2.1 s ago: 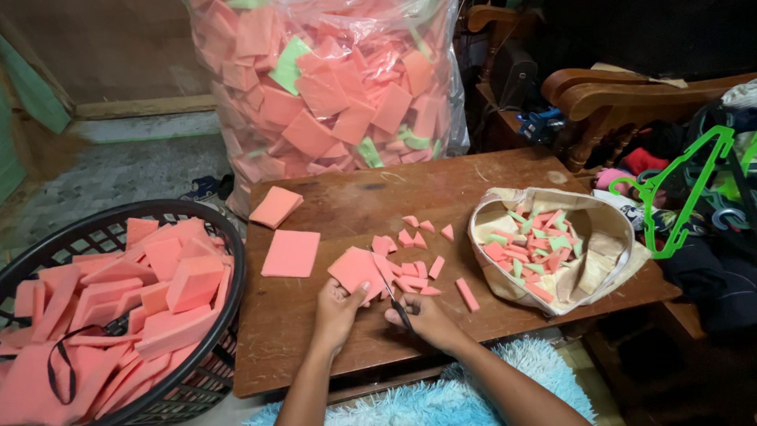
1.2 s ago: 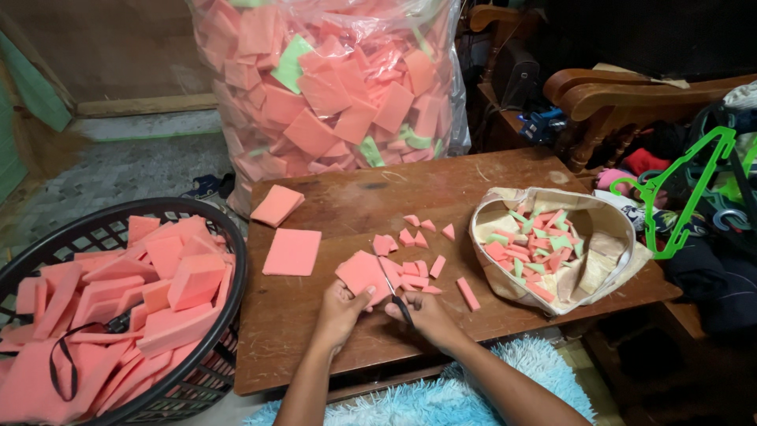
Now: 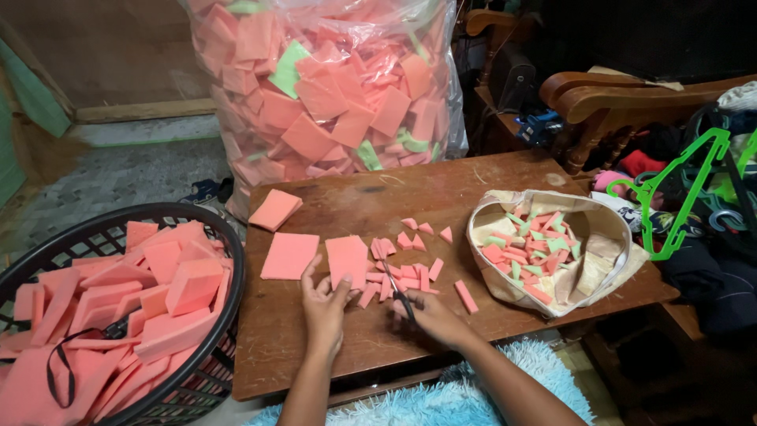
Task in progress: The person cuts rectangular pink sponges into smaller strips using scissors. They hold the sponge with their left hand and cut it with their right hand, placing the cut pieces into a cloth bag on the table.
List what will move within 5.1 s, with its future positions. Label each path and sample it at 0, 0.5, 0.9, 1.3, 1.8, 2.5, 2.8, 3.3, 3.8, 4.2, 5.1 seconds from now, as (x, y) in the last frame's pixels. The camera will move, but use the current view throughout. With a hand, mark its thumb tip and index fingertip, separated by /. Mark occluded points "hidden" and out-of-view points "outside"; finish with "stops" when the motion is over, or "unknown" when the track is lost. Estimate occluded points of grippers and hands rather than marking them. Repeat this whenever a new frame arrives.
pink sponge piece: (347, 262) (355, 261) (362, 266) (358, 266) (369, 271) (376, 275) (373, 276) (380, 281) (381, 284) (378, 285) (359, 277)
left hand: (347, 279)/(322, 259) (357, 278)/(339, 252) (366, 283)/(349, 251) (362, 281)/(345, 250) (371, 288)/(358, 254) (377, 295)/(367, 260) (374, 295)/(364, 260) (382, 302)/(372, 266) (383, 304)/(378, 269) (380, 303)/(373, 268) (357, 282)/(352, 259)
right hand: (394, 307)/(395, 312) (395, 310)/(394, 312) (392, 310)/(395, 315) (391, 310)/(396, 318) (392, 307)/(395, 312) (395, 305)/(396, 311) (392, 304)/(402, 315) (396, 303)/(400, 312) (399, 297)/(399, 309) (398, 291)/(401, 306) (395, 313)/(404, 317)

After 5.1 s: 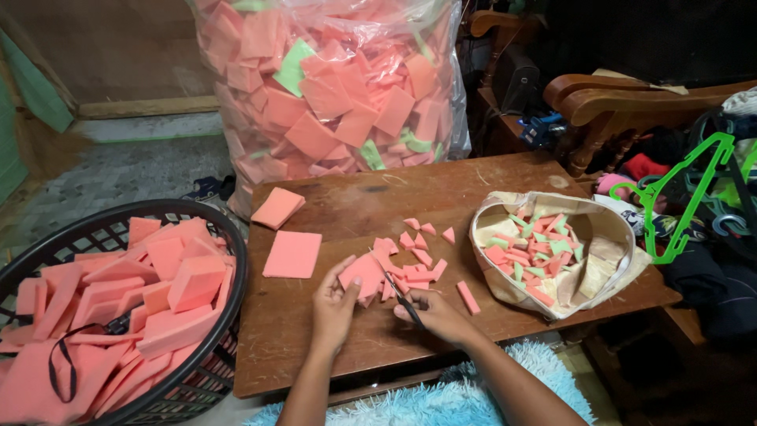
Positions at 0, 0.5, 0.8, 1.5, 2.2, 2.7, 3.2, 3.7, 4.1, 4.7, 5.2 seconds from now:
black-handled scissors: (399, 296) (396, 299) (397, 297) (397, 298) (394, 299) (395, 298) (414, 281) (401, 294) stops
left hand: (358, 280)/(353, 258) (354, 279)/(350, 260) (362, 286)/(362, 266) (364, 289)/(364, 269) (360, 288)/(359, 269) (364, 290)/(364, 270) (346, 281)/(339, 260) (350, 280)/(337, 261) (350, 278)/(341, 266) stops
right hand: (397, 312)/(405, 316) (392, 313)/(408, 318) (392, 308)/(399, 319) (392, 307)/(395, 318) (387, 310)/(398, 321) (386, 308)/(402, 321) (422, 278)/(405, 300) (400, 307)/(397, 319) (399, 306)/(394, 315) (395, 310)/(394, 318) (394, 311)/(395, 318)

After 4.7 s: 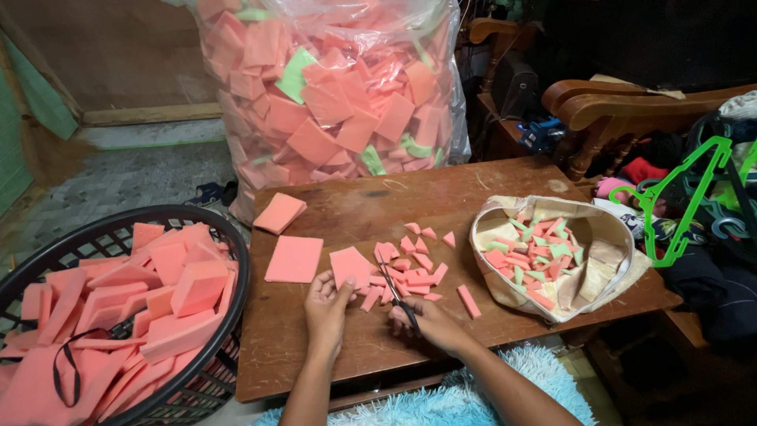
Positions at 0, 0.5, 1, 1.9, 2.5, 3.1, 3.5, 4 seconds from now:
pink sponge piece: (350, 269) (350, 268) (350, 268) (351, 266) (348, 264) (353, 268) (349, 267) (366, 273)
left hand: (350, 280)/(342, 271) (350, 279)/(341, 270) (351, 279)/(341, 270) (348, 278)/(340, 268) (348, 278)/(340, 269) (358, 281)/(350, 274) (353, 282)/(335, 271) (367, 288)/(352, 272)

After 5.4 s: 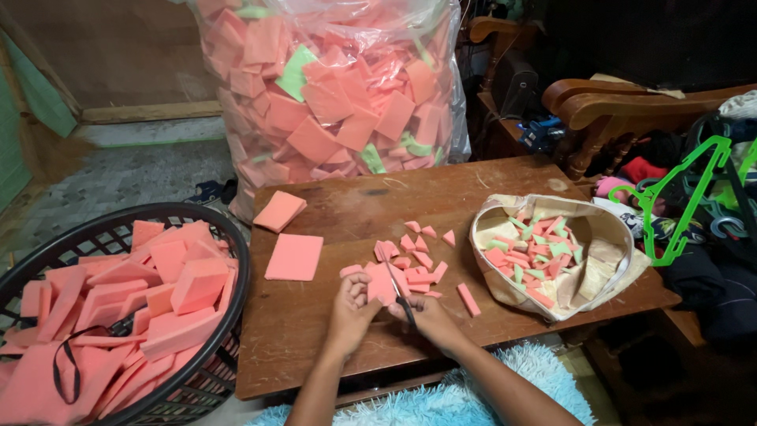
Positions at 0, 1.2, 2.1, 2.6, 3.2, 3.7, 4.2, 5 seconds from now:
pink sponge piece: (382, 283) (360, 270) (360, 277) (366, 280) (364, 280) (377, 288) (357, 270) (368, 276)
left hand: (382, 299)/(370, 279) (355, 279)/(342, 268) (358, 282)/(350, 267) (368, 286)/(361, 266) (364, 285)/(357, 268) (375, 293)/(372, 277) (353, 279)/(341, 260) (366, 284)/(357, 266)
right hand: (392, 308)/(395, 317) (392, 311)/(396, 316) (388, 322)/(406, 328) (388, 319)/(407, 325) (389, 314)/(405, 325) (390, 313)/(400, 320) stops

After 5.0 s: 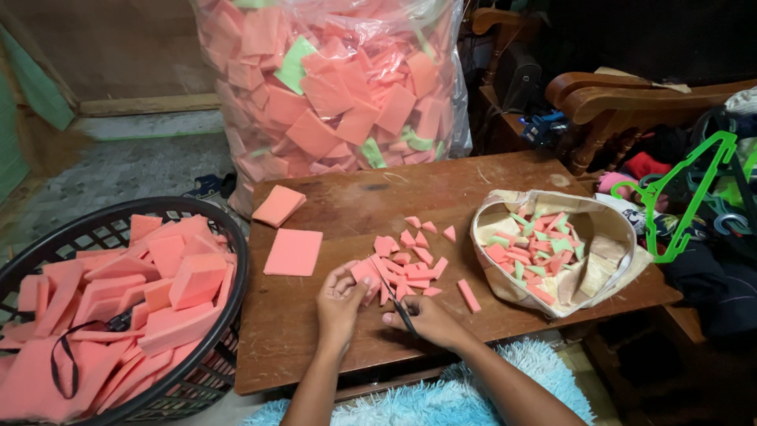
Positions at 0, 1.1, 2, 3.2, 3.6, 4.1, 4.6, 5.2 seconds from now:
left hand: (365, 281)/(356, 264) (371, 286)/(362, 265) (376, 291)/(372, 271) (356, 278)/(348, 261) (358, 279)/(346, 259) (361, 276)/(352, 256) (365, 278)/(357, 259) (372, 283)/(370, 268)
right hand: (385, 319)/(398, 322) (385, 317)/(411, 325) (389, 304)/(397, 316) (388, 317)/(390, 319) stops

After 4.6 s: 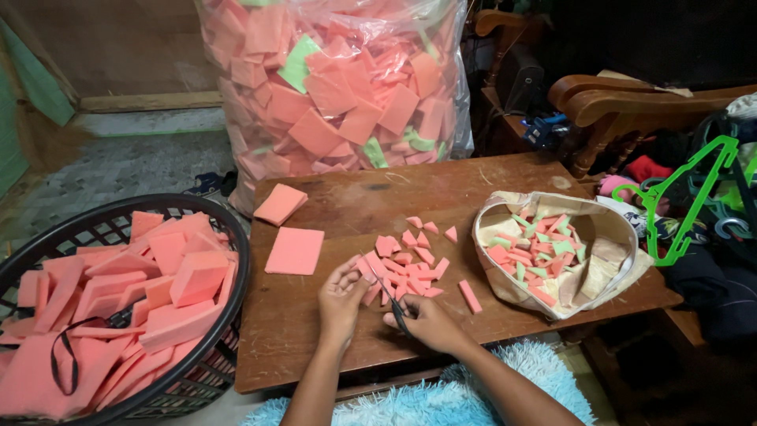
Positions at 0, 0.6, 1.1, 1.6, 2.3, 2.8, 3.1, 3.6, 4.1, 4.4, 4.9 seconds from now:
black-handled scissors: (393, 301) (394, 300) (392, 297) (394, 296) (404, 283) (440, 259) (439, 258) (441, 265) (431, 229) (436, 241) (432, 243)
flat rectangular pink sponge: (295, 251) (295, 251) (295, 251) (295, 251) (295, 251) (295, 251) (295, 251) (295, 251) (295, 251) (295, 251) (303, 237)
left hand: (367, 277)/(359, 258) (374, 282)/(372, 268) (372, 282)/(368, 263) (376, 283)/(373, 266) (373, 283)/(369, 264) (354, 267)/(350, 258) (312, 255)/(307, 251) (336, 269)/(327, 266) (345, 283)/(331, 265) (337, 281)/(321, 265) (316, 268)/(298, 254)
right hand: (386, 319)/(406, 323) (388, 314)/(397, 320) (387, 313)/(398, 319) (389, 309)/(401, 319) (398, 291)/(401, 307) (435, 280)/(448, 277) (434, 273)/(447, 273) (439, 284)/(452, 282) (426, 250)/(432, 245) (428, 256)/(429, 253) (423, 261)/(424, 256)

